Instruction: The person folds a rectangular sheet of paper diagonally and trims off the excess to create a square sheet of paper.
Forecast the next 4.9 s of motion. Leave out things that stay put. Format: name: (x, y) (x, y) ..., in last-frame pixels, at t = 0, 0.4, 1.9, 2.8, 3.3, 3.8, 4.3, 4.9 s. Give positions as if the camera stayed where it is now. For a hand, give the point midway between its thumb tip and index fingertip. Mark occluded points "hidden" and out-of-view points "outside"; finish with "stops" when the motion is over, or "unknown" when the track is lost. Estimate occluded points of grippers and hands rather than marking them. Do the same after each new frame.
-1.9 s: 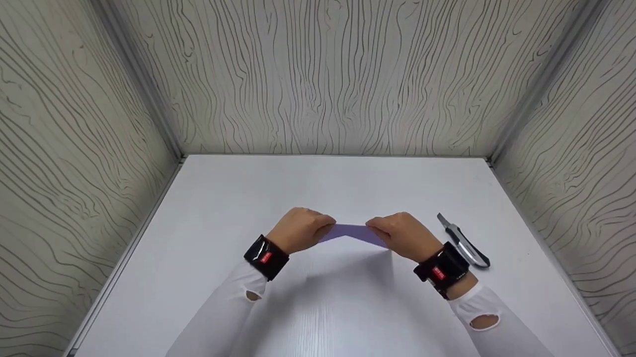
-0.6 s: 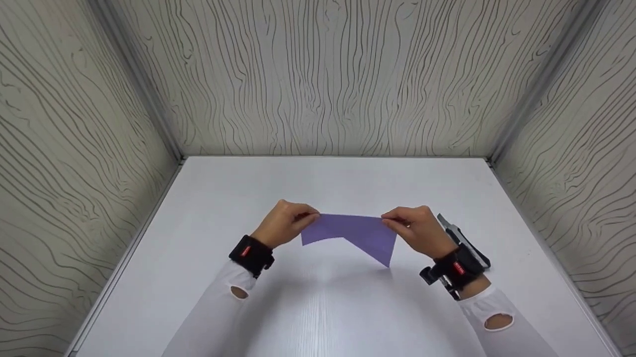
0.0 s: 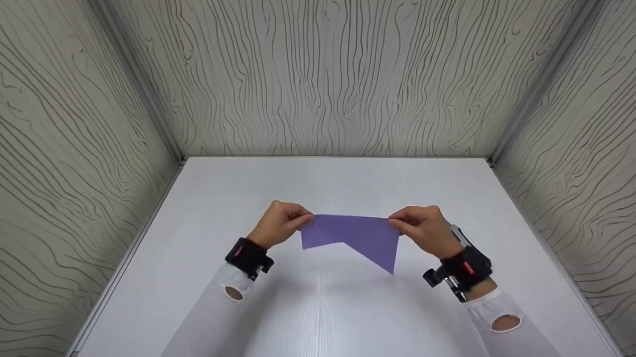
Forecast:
purple sheet of paper: (356, 232) (356, 237) (360, 235) (358, 244) (360, 245) (360, 244) (360, 244) (349, 235)
silver and black utility knife: (464, 239) (464, 239) (464, 239) (464, 239) (464, 239) (455, 234) (454, 230) (421, 230)
left hand: (321, 228) (317, 230) (330, 222) (353, 282) (352, 281) (352, 281) (352, 281) (347, 273)
right hand: (395, 232) (398, 236) (384, 240) (384, 253) (409, 231) (466, 251) (466, 251) (430, 247)

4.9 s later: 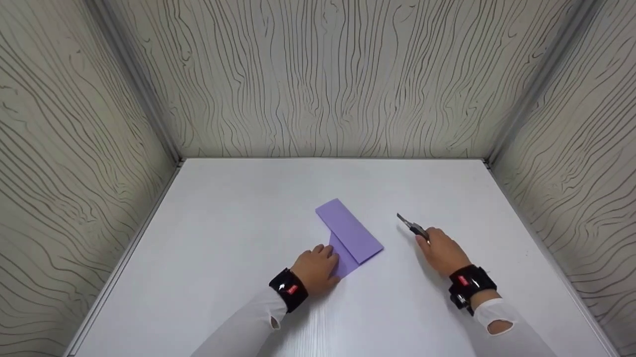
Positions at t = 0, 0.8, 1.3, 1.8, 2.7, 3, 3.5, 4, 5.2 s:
silver and black utility knife: (419, 231) (380, 268) (385, 263) (392, 257) stops
left hand: (345, 274) (346, 272) (344, 273) (342, 276) (370, 265) (368, 268) (364, 271) (360, 273) (360, 274)
right hand: (428, 248) (389, 283) (396, 280) (404, 274) (405, 274) (404, 275) (405, 273) (401, 268) (403, 267)

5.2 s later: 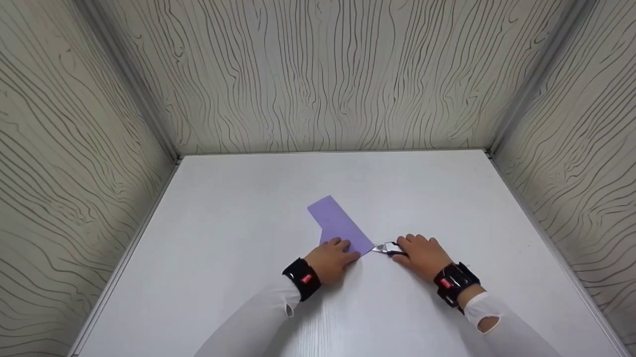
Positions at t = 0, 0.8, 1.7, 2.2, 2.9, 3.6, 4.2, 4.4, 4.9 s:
silver and black utility knife: (393, 248) (384, 258) (384, 255) (383, 253) (381, 252) (380, 249) (381, 246) stops
left hand: (360, 269) (356, 259) stops
right hand: (404, 260) (396, 271) (396, 269) (396, 268) (394, 267) (393, 263) (392, 260) stops

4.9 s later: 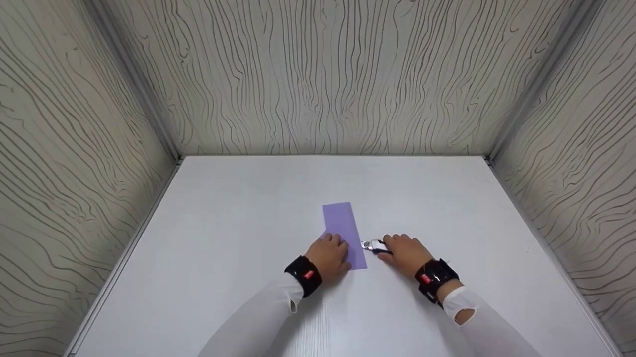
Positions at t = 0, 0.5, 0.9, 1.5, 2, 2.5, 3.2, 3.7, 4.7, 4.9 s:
purple sheet of paper: (345, 233) (344, 233) (343, 234) (344, 234) (344, 234) (345, 239) (349, 249) stops

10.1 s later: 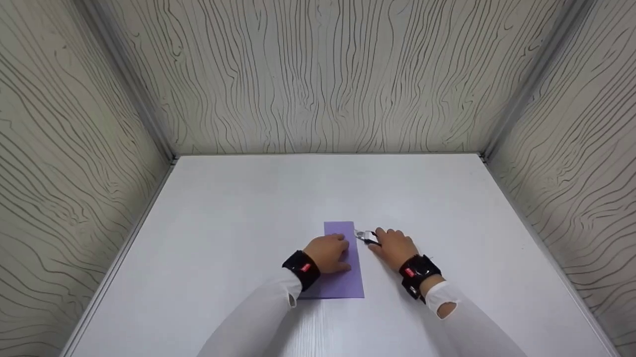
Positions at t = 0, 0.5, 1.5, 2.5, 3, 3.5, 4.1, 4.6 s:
silver and black utility knife: (371, 237) (370, 235) (368, 233) (368, 231) (370, 230) (380, 227) (420, 226) (447, 230)
right hand: (381, 252) (380, 250) (378, 247) (379, 245) (381, 244) (392, 242) (432, 241) (458, 247)

